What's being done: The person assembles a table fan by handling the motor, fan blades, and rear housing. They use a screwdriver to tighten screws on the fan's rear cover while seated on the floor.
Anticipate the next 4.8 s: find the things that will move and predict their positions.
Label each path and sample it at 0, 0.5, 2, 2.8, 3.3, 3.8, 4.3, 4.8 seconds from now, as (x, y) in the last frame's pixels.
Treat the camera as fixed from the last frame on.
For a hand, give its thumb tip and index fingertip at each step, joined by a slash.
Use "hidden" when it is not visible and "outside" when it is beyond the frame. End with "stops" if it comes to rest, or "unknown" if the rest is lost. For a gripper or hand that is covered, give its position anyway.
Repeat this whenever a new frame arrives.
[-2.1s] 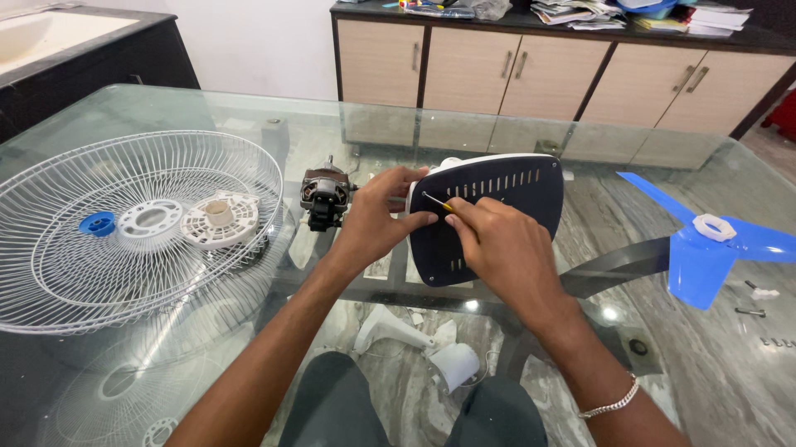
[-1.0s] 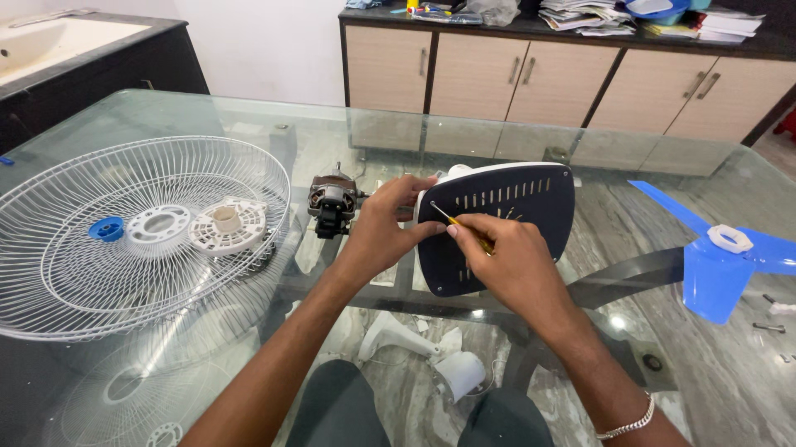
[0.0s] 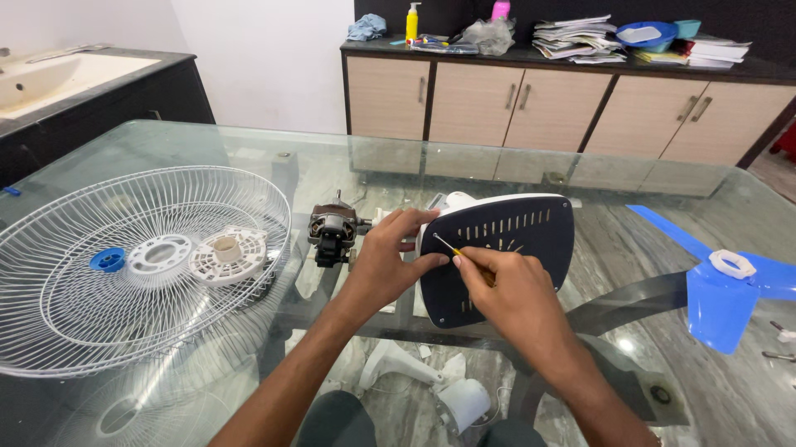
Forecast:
yellow-handled screwdriver: (464, 257) (459, 250) (464, 255) (456, 251) (482, 244) (458, 258) stops
right hand: (461, 262)/(462, 251) (461, 273)/(457, 241) (460, 257)/(461, 247) (470, 282)/(459, 242) (480, 251)/(480, 238) (455, 258)/(454, 261) (453, 261)/(455, 259) (461, 279)/(455, 250)

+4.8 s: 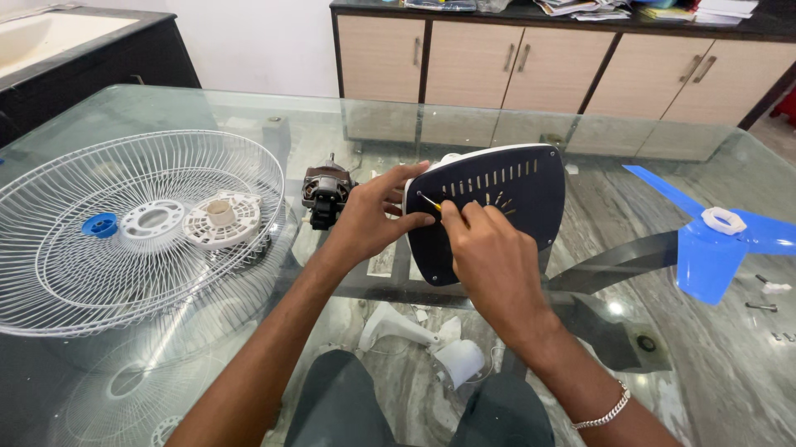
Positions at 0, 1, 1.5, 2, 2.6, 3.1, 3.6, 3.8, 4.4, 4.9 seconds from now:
right hand: (454, 232)/(448, 202) (449, 214)/(449, 216) (451, 216)/(451, 217) (450, 217)/(450, 220) (456, 228)/(452, 203) (458, 216)/(463, 208) (456, 215)/(460, 214) (452, 213)/(457, 214) (467, 225)/(453, 198) (461, 215)/(462, 202)

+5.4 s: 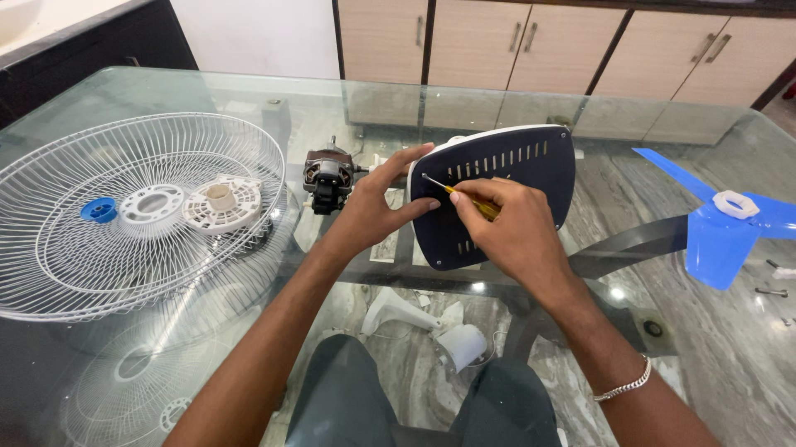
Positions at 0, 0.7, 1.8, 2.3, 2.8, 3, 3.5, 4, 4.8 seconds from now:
yellow-handled screwdriver: (459, 195) (461, 187) (457, 197) (452, 188) (481, 162) (479, 157) (459, 176) (450, 190) (444, 190)
left hand: (437, 208)/(432, 145) (439, 209)/(437, 148) (439, 208)/(437, 145) (435, 205)/(432, 142) (422, 203)/(417, 143) stops
right hand: (456, 199)/(458, 190) (470, 198)/(460, 178) (455, 200)/(450, 197) (459, 207)/(452, 180) (479, 177)/(478, 156) (477, 171)/(480, 158) (462, 177)/(462, 173) (446, 190)/(448, 185) (439, 193)/(443, 186)

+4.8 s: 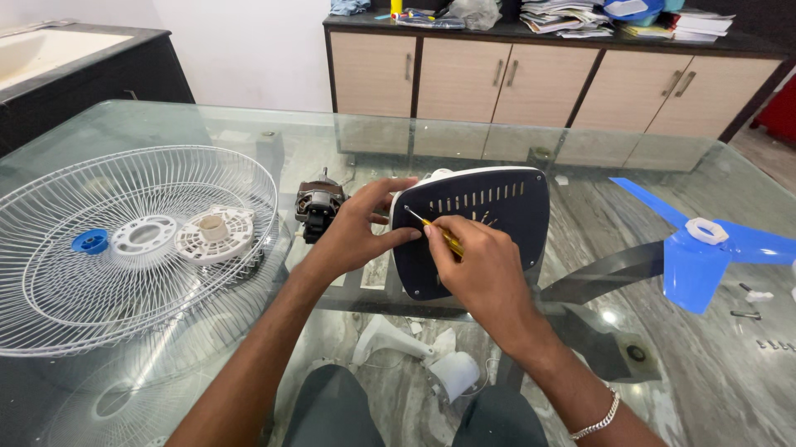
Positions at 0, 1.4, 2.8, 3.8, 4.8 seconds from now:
right hand: (430, 232)/(433, 224) (432, 232)/(435, 225) (433, 230)/(436, 228) (442, 231)/(445, 211) (435, 230)/(439, 224)

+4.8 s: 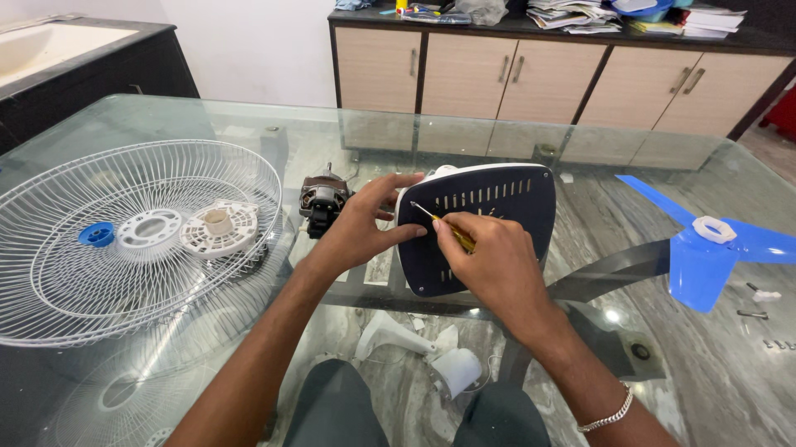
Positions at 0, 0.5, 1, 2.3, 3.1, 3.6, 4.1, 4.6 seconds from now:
right hand: (439, 226)/(444, 220) (438, 226)/(443, 220) (452, 240)/(444, 211) (436, 229)/(439, 224) (466, 232)/(448, 207) (448, 218)/(453, 212) (435, 229)/(443, 228) (440, 228)/(450, 228)

